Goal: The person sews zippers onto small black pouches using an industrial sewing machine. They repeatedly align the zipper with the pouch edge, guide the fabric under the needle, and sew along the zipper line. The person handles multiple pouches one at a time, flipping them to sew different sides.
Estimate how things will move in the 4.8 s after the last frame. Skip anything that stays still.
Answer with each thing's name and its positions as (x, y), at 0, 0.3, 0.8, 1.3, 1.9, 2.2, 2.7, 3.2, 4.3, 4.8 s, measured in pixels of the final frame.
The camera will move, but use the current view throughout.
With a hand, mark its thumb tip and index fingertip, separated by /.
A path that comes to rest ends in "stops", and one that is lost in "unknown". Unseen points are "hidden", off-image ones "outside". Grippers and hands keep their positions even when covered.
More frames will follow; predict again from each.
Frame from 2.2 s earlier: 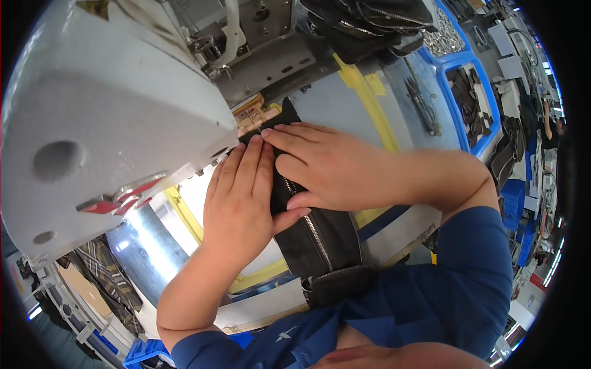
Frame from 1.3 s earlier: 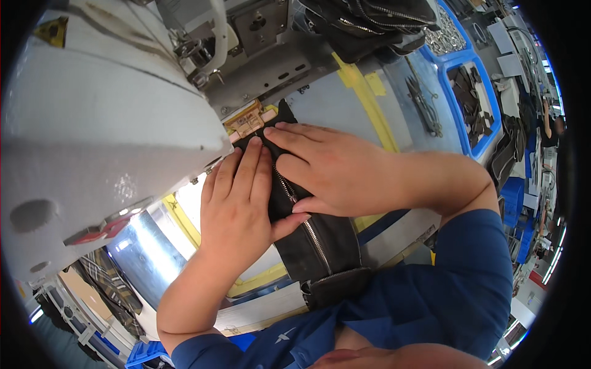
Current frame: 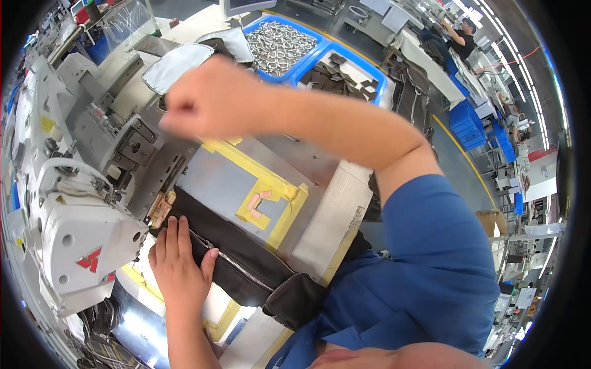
long black zippered pouch panel: (237, 261) (238, 261) (239, 258) (242, 259) (237, 256) (238, 258) (238, 258) (237, 255) (227, 266) (225, 266)
small dark fabric tab: hidden hidden hidden hidden hidden (182, 216) (182, 218) hidden (168, 227) hidden
left hand: (215, 250)/(179, 218) (215, 249)/(182, 220) (223, 250)/(197, 227) (231, 254)/(207, 234) (231, 256)/(207, 235) (231, 256)/(207, 236) (231, 257)/(206, 235) (223, 255)/(184, 230) (216, 257)/(171, 234) (216, 258)/(171, 235)
right hand: (172, 128)/(190, 116) (308, 65)/(312, 62) (319, 64)/(322, 61) (199, 206)/(184, 206) (202, 219)/(189, 215) (197, 220)/(187, 218) (197, 221)/(187, 217) (204, 222)/(194, 218) (193, 231)/(186, 222) (195, 235)/(178, 226)

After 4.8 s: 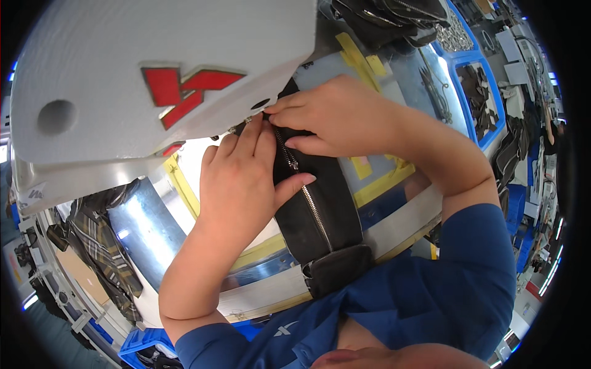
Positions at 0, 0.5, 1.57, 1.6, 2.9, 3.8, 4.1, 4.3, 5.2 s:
long black zippered pouch panel: (310, 196) (310, 197) (320, 192) (319, 192) (328, 191) (329, 191) (327, 189) (326, 189) (308, 196)
metal D-ring: hidden hidden (432, 31) (430, 31) (285, 121) hidden hidden hidden hidden
small dark fabric tab: hidden hidden hidden hidden (293, 119) (286, 108) (286, 105) (285, 105) hidden
left hand: (302, 181)/(264, 127) (300, 178)/(261, 129) (301, 178)/(278, 126) (301, 178)/(278, 126) (305, 177)/(288, 127) (307, 177)/(287, 126) (303, 175)/(285, 123) (300, 175)/(284, 125) (280, 160)/(259, 126)
right hand: (296, 142)/(277, 121) (296, 148)/(276, 124) (436, 35)/(433, 32) (435, 36)/(432, 33) (305, 124)/(298, 114) (308, 126)/(296, 111) (310, 125)/(295, 108) (303, 124)/(293, 107) (283, 121)/(275, 111)

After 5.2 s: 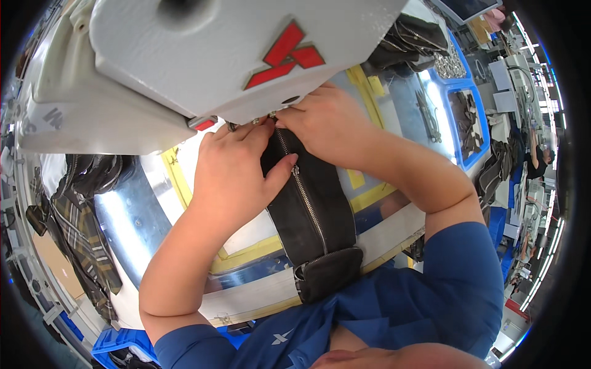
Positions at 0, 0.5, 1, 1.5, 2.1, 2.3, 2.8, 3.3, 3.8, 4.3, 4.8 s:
long black zippered pouch panel: (307, 198) (304, 200) (308, 203) (310, 207) (314, 219) (313, 216) (313, 217) (315, 218) (311, 208) stops
left hand: (285, 161)/(267, 127) (282, 166)/(263, 128) (301, 184)/(269, 124) (303, 196)/(263, 124) (299, 209)/(262, 125) (296, 207)/(260, 122) (301, 210)/(260, 124) (299, 212)/(259, 124) (296, 202)/(254, 116) (296, 199)/(257, 115) (295, 196)/(258, 118)
right hand: (290, 125)/(282, 115) (287, 130)/(282, 120) (287, 148)/(281, 114) (290, 178)/(282, 116) (285, 180)/(284, 116) (285, 179)/(282, 114) stops

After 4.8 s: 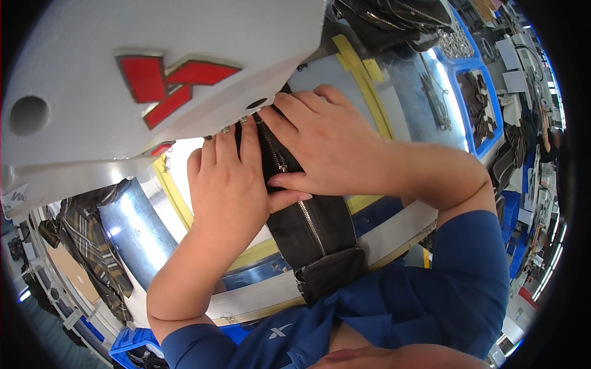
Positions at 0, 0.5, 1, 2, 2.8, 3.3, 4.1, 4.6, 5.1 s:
black pouch piece with pale gray lining: hidden hidden hidden outside (279, 197) (284, 203) (285, 207) (270, 169) (252, 167)
left hand: (292, 196)/(244, 118) (295, 194)/(242, 118) (295, 192)/(242, 117) (302, 199)/(255, 125) (258, 178)/(240, 158) (242, 192)/(234, 181) (249, 170)/(241, 166) (227, 127)/(211, 122) (216, 123)/(205, 113)
right hand: (280, 176)/(267, 105) (279, 174)/(267, 106) (281, 172)/(270, 115) outside (293, 154)/(283, 134) (299, 173)/(294, 173) (281, 162)/(281, 152) (265, 106)/(272, 100) (260, 101)/(272, 98)

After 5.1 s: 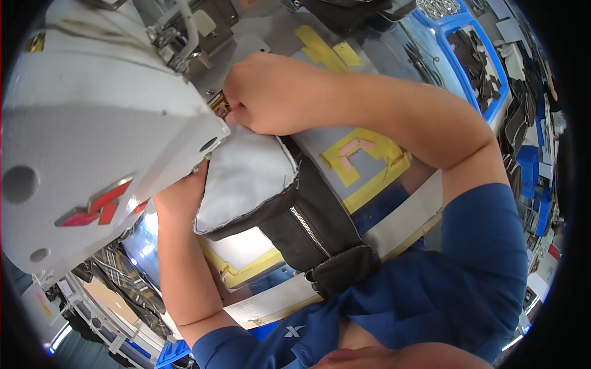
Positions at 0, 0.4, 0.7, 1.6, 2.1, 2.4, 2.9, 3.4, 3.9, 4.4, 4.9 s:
black pouch piece with pale gray lining: (247, 181) (225, 179) (218, 176) (261, 149) (252, 162) (235, 169) (236, 171) (241, 164) (265, 155) (268, 156) (254, 160)
left hand: (205, 146)/(192, 138) (195, 152)/(185, 141) (195, 147)/(184, 137) (216, 161)/(204, 146) (202, 169)/(196, 157) (195, 164)/(188, 152) (191, 162)/(182, 149) (194, 180)/(187, 170) (235, 217)/(224, 192) (267, 200)/(262, 170) (258, 211)/(258, 193)
right hand: (237, 118)/(250, 110) (232, 120)/(241, 109) (229, 119)/(238, 109) (244, 104)/(256, 97) (248, 112)/(260, 106) (250, 118)/(255, 110) (250, 119)/(261, 113) (242, 120)/(256, 111) (256, 109)/(266, 102) (254, 103)/(256, 96) (246, 115)/(229, 104)

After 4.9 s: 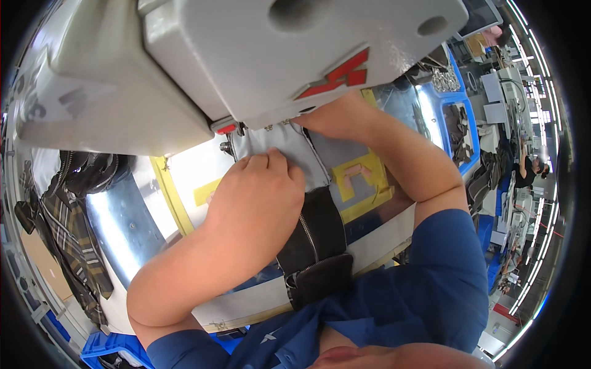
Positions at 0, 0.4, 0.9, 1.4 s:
left hand: (269, 201)/(276, 183) (272, 202)/(275, 185) (267, 209)/(272, 181) (278, 205)/(288, 168)
right hand: (287, 111)/(274, 96) (288, 111)/(275, 97) (285, 109)/(273, 95) (299, 101)/(295, 95)

